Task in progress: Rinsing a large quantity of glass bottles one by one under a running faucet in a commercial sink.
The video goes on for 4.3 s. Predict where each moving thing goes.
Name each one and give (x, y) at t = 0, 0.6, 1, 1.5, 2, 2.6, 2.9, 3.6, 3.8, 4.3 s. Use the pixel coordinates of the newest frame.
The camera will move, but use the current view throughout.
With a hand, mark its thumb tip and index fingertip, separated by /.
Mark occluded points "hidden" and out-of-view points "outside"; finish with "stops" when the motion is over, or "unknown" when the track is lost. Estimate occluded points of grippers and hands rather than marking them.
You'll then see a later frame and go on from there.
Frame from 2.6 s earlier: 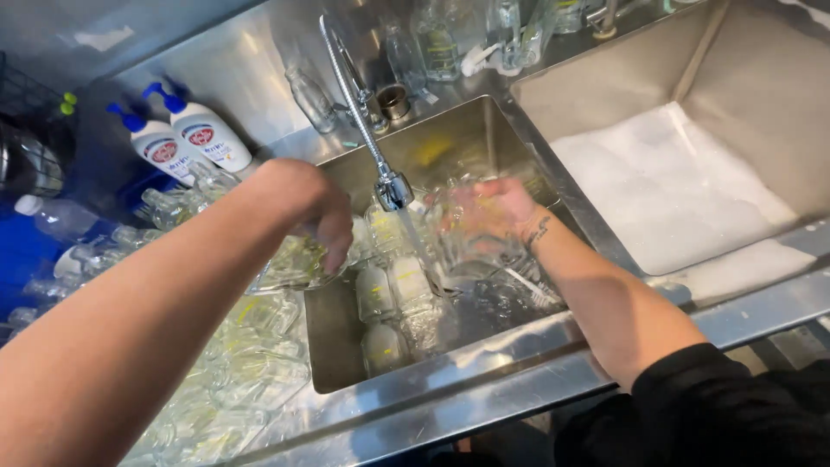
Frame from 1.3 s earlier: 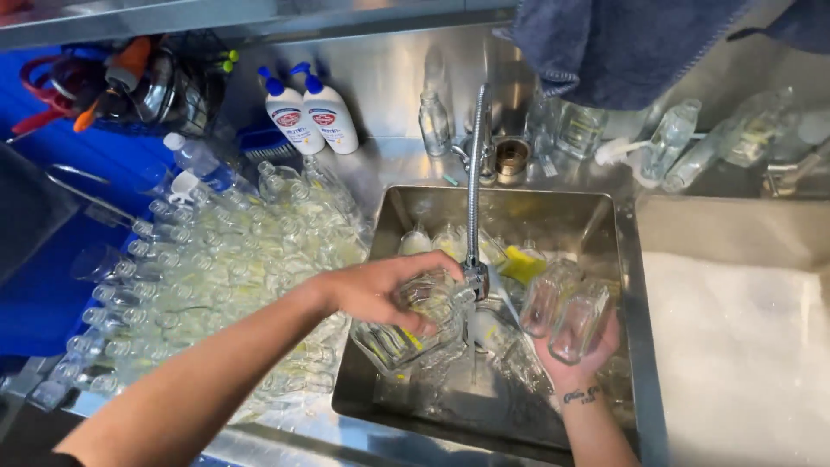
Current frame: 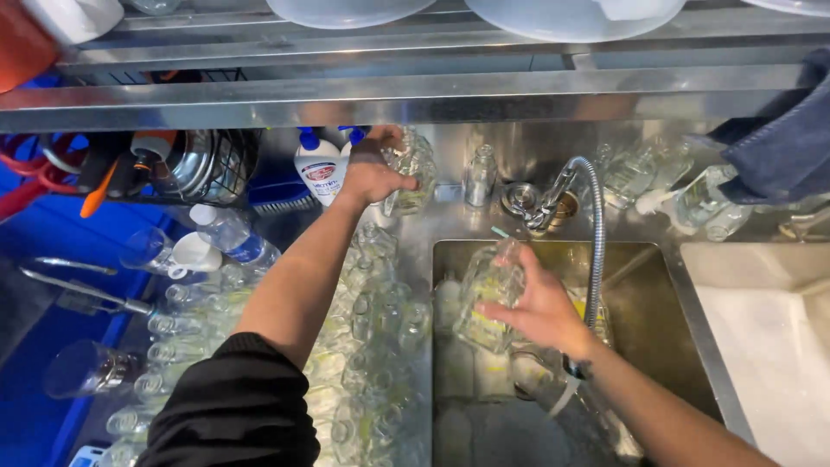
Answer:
bunch of clear glass bottles with yellow print: (409, 170) (351, 206) (325, 205) (365, 214) hidden hidden hidden hidden hidden hidden
bunch of clear glass bottles with yellow print: (490, 296) (401, 209) (350, 205) hidden hidden hidden hidden hidden hidden hidden
pair of flat glass bottles with yellow print: (493, 371) (493, 371) (493, 371) (493, 371) (493, 371) (493, 371) (493, 371) (497, 365) (529, 374) (568, 382)
left hand: (420, 183)/(402, 139) (348, 224)/(348, 177) (321, 221)/(319, 178) (392, 216)/(390, 189) (528, 340)/(531, 336) (513, 461)/(507, 435) outside/(499, 443) (522, 415)/(507, 390) (524, 412)/(507, 390) (594, 447)/(556, 382)
right hand: (471, 316)/(501, 250) (391, 222)/(411, 175) (326, 220)/(362, 175) (443, 250)/(447, 234) (611, 405)/(602, 397) (526, 395)/(530, 402) (495, 377)/(514, 374) (487, 379)/(492, 366) (525, 384)/(530, 372) (577, 420)/(566, 369)

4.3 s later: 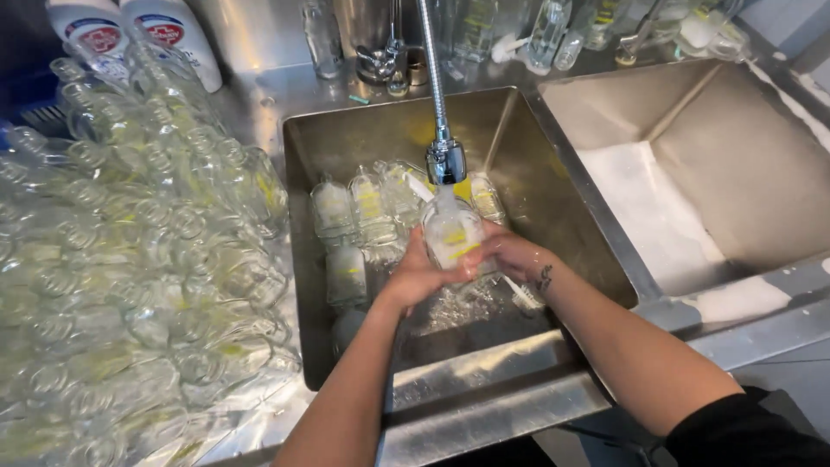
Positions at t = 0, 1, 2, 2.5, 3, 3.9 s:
pair of flat glass bottles with yellow print: (453, 236) (460, 245) (463, 257) (467, 275) (467, 244) (456, 256)
left hand: (475, 270)/(435, 230) (490, 282)/(438, 229) (487, 273)/(443, 240) (472, 278)/(440, 245) (484, 278)/(446, 226) (473, 311)/(443, 242)
right hand: (464, 263)/(448, 224) (452, 273)/(442, 214) (464, 264)/(450, 218) (466, 283)/(460, 242) (467, 272)/(458, 211) (458, 294)/(450, 232)

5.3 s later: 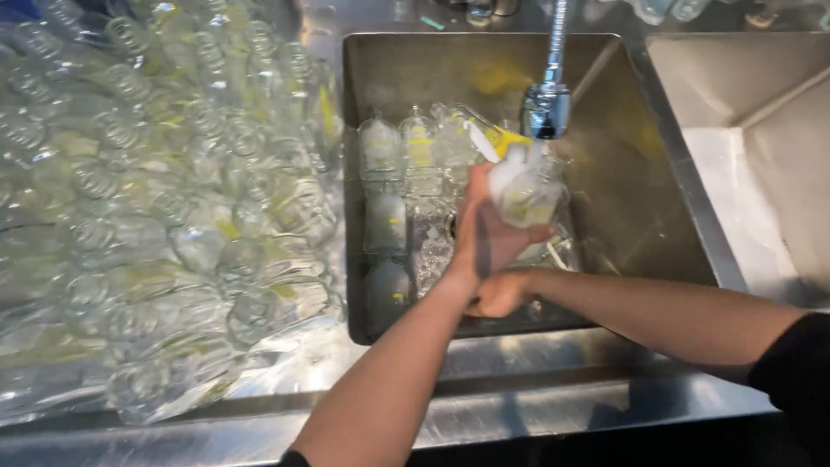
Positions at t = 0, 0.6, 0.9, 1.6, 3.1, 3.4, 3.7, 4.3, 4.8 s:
pair of flat glass bottles with yellow print: (529, 192) (520, 170) (524, 167) (513, 178) (520, 212) (525, 216) (526, 221) (520, 221) (520, 224)
pair of flat glass bottles with yellow print: (388, 297) (403, 287) (405, 289) (426, 276) (666, 251) (667, 274) (660, 277) (647, 275) (653, 284)
left hand: (558, 226)/(504, 163) (545, 211)/(490, 152) (543, 209)/(491, 149) (537, 214)/(483, 151) (548, 241)/(493, 184) (552, 247)/(498, 188) (551, 250)/(498, 190) stops
right hand: (474, 302)/(471, 309) (445, 288)/(434, 300) (446, 289)/(435, 294) (462, 311)/(452, 284) (587, 258)/(592, 191) (589, 272)/(585, 208) (587, 271)/(578, 201) (583, 273)/(575, 209) (585, 279)/(576, 214)

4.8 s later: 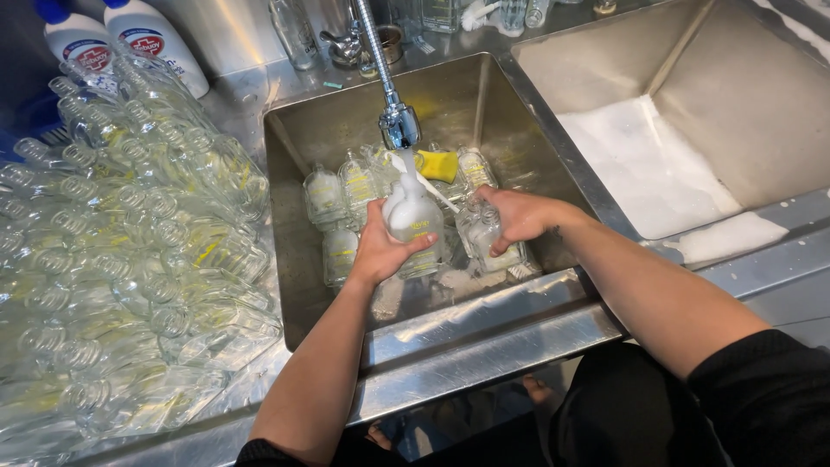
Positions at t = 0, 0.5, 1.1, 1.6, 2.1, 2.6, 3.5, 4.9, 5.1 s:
pair of flat glass bottles with yellow print: (414, 224) (414, 226) (416, 227) (422, 231) (424, 235) stops
pair of flat glass bottles with yellow print: (490, 239) (495, 245) (497, 246) (496, 247) (498, 246) (500, 248) stops
left hand: (439, 239)/(396, 206) (439, 240)/(397, 206) (439, 239)/(396, 207) (448, 249)/(407, 206) (447, 256)/(409, 209) stops

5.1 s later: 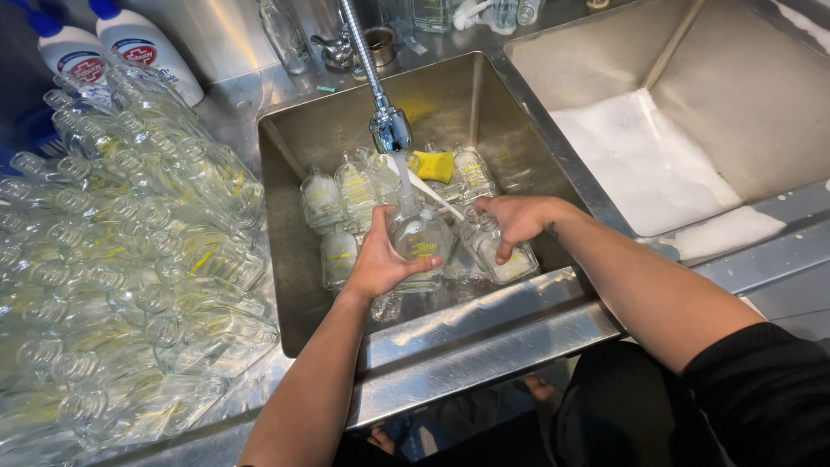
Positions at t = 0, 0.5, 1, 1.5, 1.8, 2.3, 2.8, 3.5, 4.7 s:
pair of flat glass bottles with yellow print: (420, 243) (404, 227) (415, 209) (392, 239) (338, 214) (339, 198) (346, 201) (345, 205) (357, 208)
pair of flat glass bottles with yellow print: (501, 250) (501, 252) (506, 237) (494, 224) (450, 246) (423, 235) (421, 232) (425, 236) (437, 247)
left hand: (444, 260)/(404, 212) (430, 236)/(385, 207) (436, 236)/(395, 198) (396, 271)/(410, 225) (346, 253)/(362, 194) (342, 246)/(366, 167) (363, 247)/(380, 164) (359, 251)/(365, 165) (372, 243)/(356, 204)
right hand: (500, 263)/(478, 214) (500, 263)/(476, 213) (500, 245)/(487, 195) (490, 243)/(477, 185) (447, 270)/(433, 218) (427, 275)/(418, 216) (425, 265)/(414, 205) (434, 271)/(420, 212) (435, 271)/(420, 210)

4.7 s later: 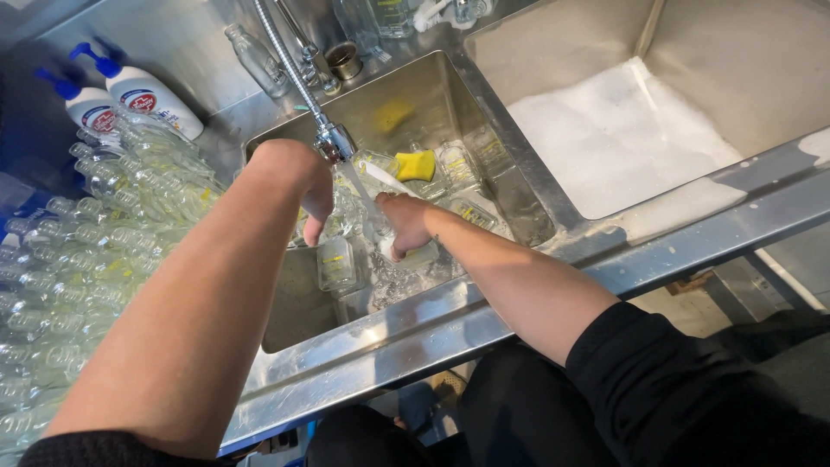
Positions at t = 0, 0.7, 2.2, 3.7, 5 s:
pair of flat glass bottles with yellow print: (296, 214) (289, 202) (258, 228) (295, 208) (282, 210)
pair of flat glass bottles with yellow print: (399, 241) (400, 240) (413, 255) (395, 245) (389, 236)
left hand: (306, 244)/(301, 210) (315, 235)/(309, 211) (300, 225)/(309, 218) (292, 197)/(271, 193) (279, 189)/(245, 198)
right hand: (396, 264)/(383, 208) (394, 265)/(380, 207) (411, 279)/(399, 232) (394, 262)/(389, 219) (384, 256)/(383, 216)

